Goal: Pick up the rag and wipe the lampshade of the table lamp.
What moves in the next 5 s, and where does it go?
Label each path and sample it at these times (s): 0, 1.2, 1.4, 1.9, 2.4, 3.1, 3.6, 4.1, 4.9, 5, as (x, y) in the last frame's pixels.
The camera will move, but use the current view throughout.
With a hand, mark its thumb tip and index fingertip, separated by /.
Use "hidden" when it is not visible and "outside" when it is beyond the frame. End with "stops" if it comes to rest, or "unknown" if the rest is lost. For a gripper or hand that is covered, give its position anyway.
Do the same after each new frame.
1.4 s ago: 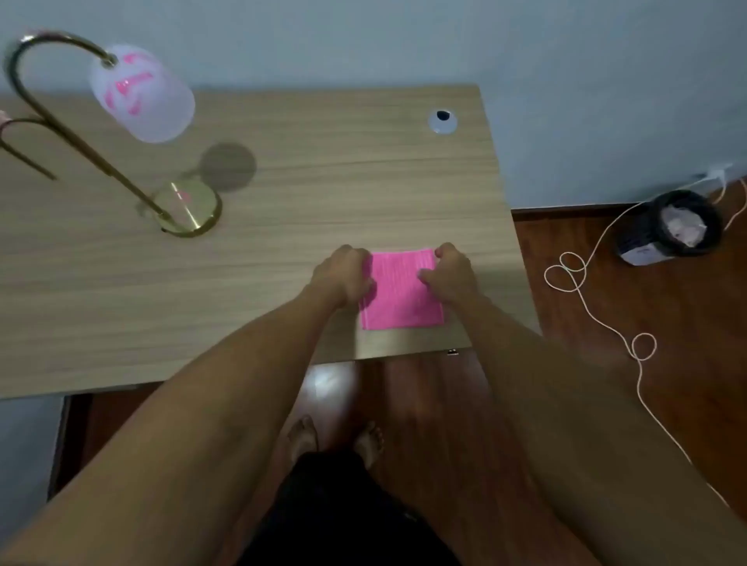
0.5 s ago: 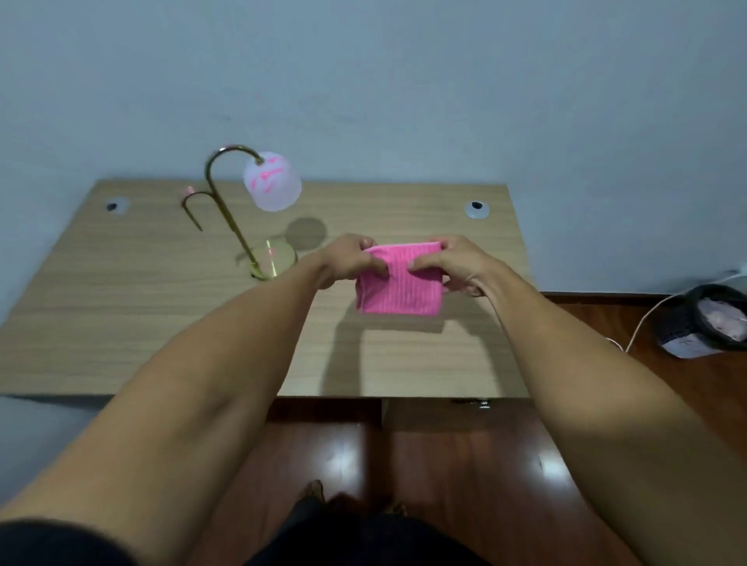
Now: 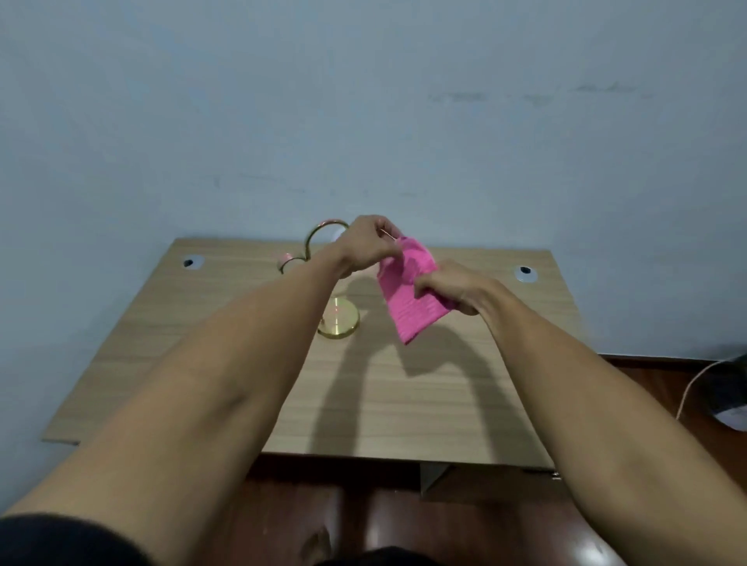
pink rag: (411, 289) (369, 234) (365, 232) (366, 239) (368, 241) (358, 228) (354, 252) (346, 262) (347, 269) (343, 264)
left hand: (399, 257)/(397, 246) (315, 240)/(309, 258) stops
right hand: (419, 296)/(417, 291) (362, 228)/(353, 225) (354, 234)/(352, 222) (353, 239)/(353, 246) (359, 237)/(354, 236) (348, 229)/(345, 220) (337, 269)/(355, 245) (333, 283)/(348, 251) (339, 294)/(334, 263) (335, 284)/(340, 256)

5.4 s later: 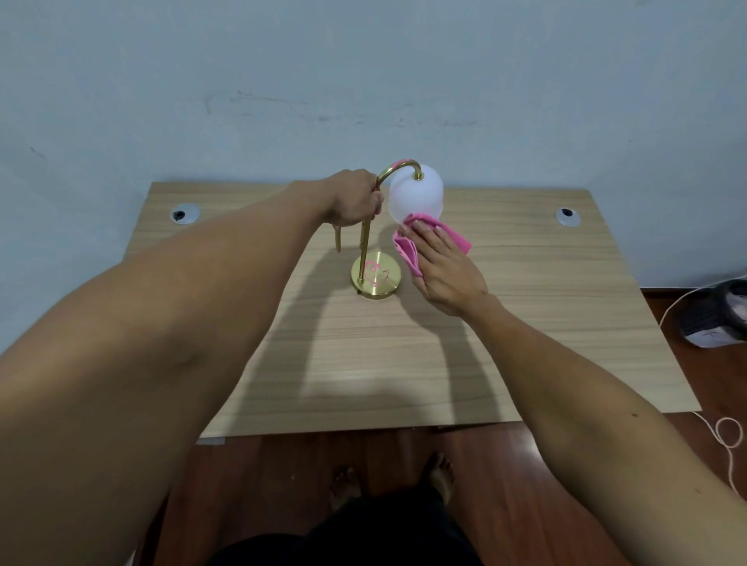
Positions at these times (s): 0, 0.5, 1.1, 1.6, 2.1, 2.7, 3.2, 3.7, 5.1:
pink rag: (427, 238) (454, 237) (422, 226) (431, 204) (435, 207) (436, 194) (438, 208) (426, 230) (416, 203)
right hand: (411, 266)/(403, 232) (475, 220)/(465, 226) (390, 231)/(388, 243) (397, 213)/(421, 201) (408, 212)/(417, 208) (409, 201)/(420, 191) (415, 210)/(418, 210) (441, 203)/(423, 206) (395, 232)/(419, 194)

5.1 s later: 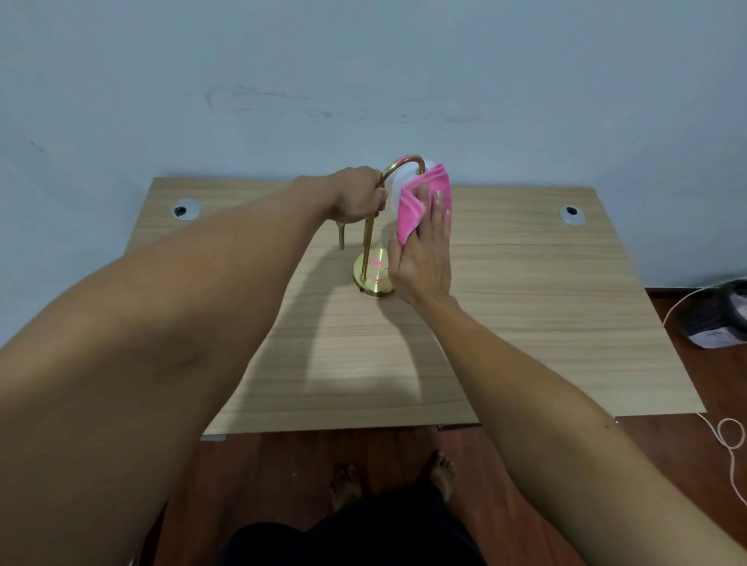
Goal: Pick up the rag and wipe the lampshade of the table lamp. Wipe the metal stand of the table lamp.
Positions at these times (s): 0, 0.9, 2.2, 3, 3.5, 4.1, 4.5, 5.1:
pink rag: (420, 201) (473, 275) (397, 161) (413, 167) (416, 165) (399, 161) (408, 163) (414, 165)
left hand: (381, 190)/(377, 209) (380, 190)/(377, 209) (379, 202)/(373, 209) (386, 203)/(373, 209) (388, 203)/(376, 204) (352, 239)/(349, 238) stops
right hand: (398, 230)/(423, 192) (487, 236)/(475, 255) (388, 174)/(385, 157) (414, 169)/(400, 164) (421, 157)/(404, 157) (398, 179)/(398, 154) (410, 171)/(400, 163) (417, 171)/(404, 168)

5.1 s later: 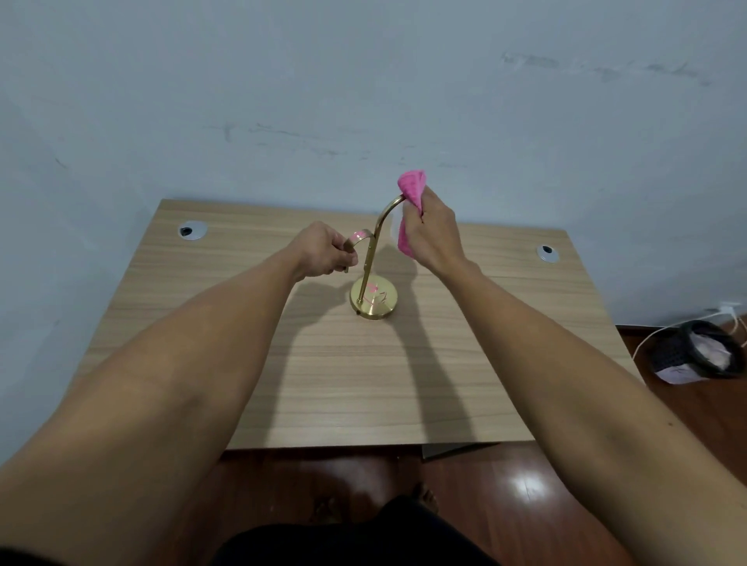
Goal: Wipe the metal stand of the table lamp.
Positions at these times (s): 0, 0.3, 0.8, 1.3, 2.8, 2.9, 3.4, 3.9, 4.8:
pink rag: (411, 200) (393, 209) (394, 219) (377, 217) (354, 235) (368, 243) (359, 238) (375, 291) (372, 276)
left hand: (353, 263)/(352, 264) (351, 265)/(350, 265) (343, 257)/(340, 262) (339, 260)/(340, 263) (338, 265)/(343, 258) (342, 264)/(342, 256) (324, 268)/(336, 264) (336, 269)/(338, 257) (339, 273)/(342, 267)
right hand: (413, 204)/(402, 201) (377, 236)/(376, 210) (418, 215)/(412, 204) (379, 227)/(373, 240) (365, 253)/(346, 237) (379, 254)/(362, 240) (363, 271)/(340, 242) (390, 285)/(371, 270) (383, 275)/(365, 263)

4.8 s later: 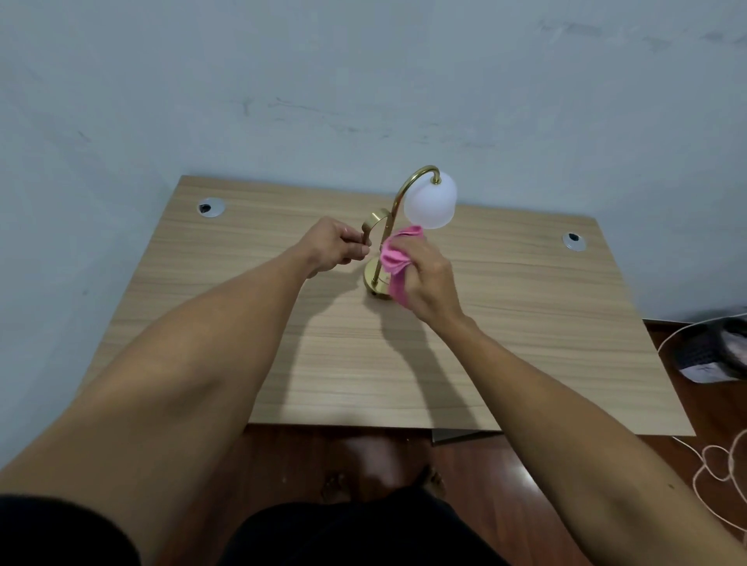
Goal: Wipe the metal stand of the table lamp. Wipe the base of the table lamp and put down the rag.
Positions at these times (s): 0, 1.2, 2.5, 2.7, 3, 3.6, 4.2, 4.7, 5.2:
pink rag: (398, 259) (390, 206) (412, 268) (392, 244) (367, 229) (396, 261) (385, 267) (387, 264) (394, 262)
left hand: (364, 255)/(367, 249) (364, 256)/(369, 252) (354, 250)/(353, 240) (360, 227)/(352, 218) (339, 219)/(336, 221) (336, 258)/(321, 240) (377, 287)/(348, 260) (378, 295)/(346, 262) (377, 295)/(345, 261)
right hand: (410, 258)/(391, 246) (397, 231)/(382, 209) (435, 261)/(418, 248) (407, 233)/(391, 224) (371, 224)/(354, 212) (406, 271)/(392, 253) (376, 276)/(366, 263) (381, 279)/(365, 270) (390, 275)/(378, 267)

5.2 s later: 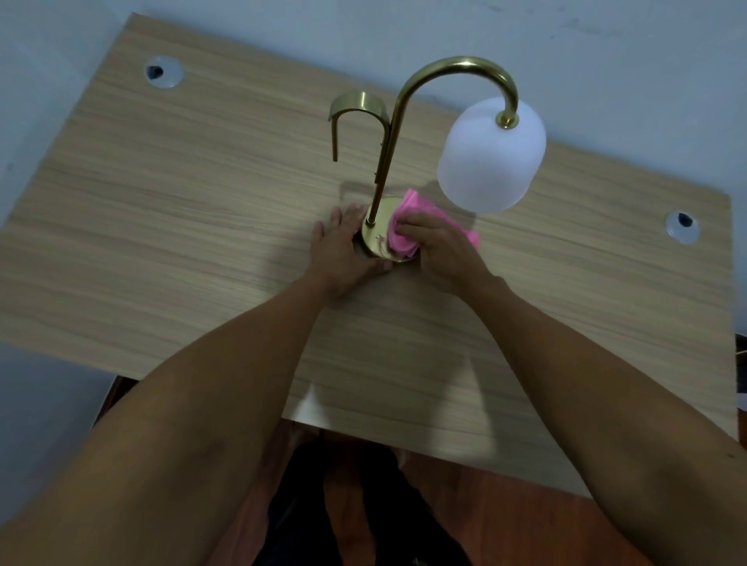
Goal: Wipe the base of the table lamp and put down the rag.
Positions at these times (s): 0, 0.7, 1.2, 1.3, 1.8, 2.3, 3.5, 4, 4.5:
pink rag: (425, 223) (416, 222) (419, 231) (420, 229) (413, 231) (433, 222) (421, 208) (422, 256) (420, 236)
left hand: (391, 262)/(360, 204) (355, 240)/(361, 203) (366, 225)/(367, 200) (366, 225)/(366, 198) (368, 227)/(366, 200) (366, 229)/(365, 204) (367, 229)/(368, 201) (366, 229)/(369, 205) (389, 211)/(383, 176)
right hand: (414, 240)/(401, 224) (398, 246)/(378, 235) (408, 258)/(391, 245) (404, 253)/(387, 239) (403, 262)/(382, 253) (425, 243)/(405, 232) (405, 232)/(388, 218) (397, 277)/(389, 250) (401, 249)/(389, 226)

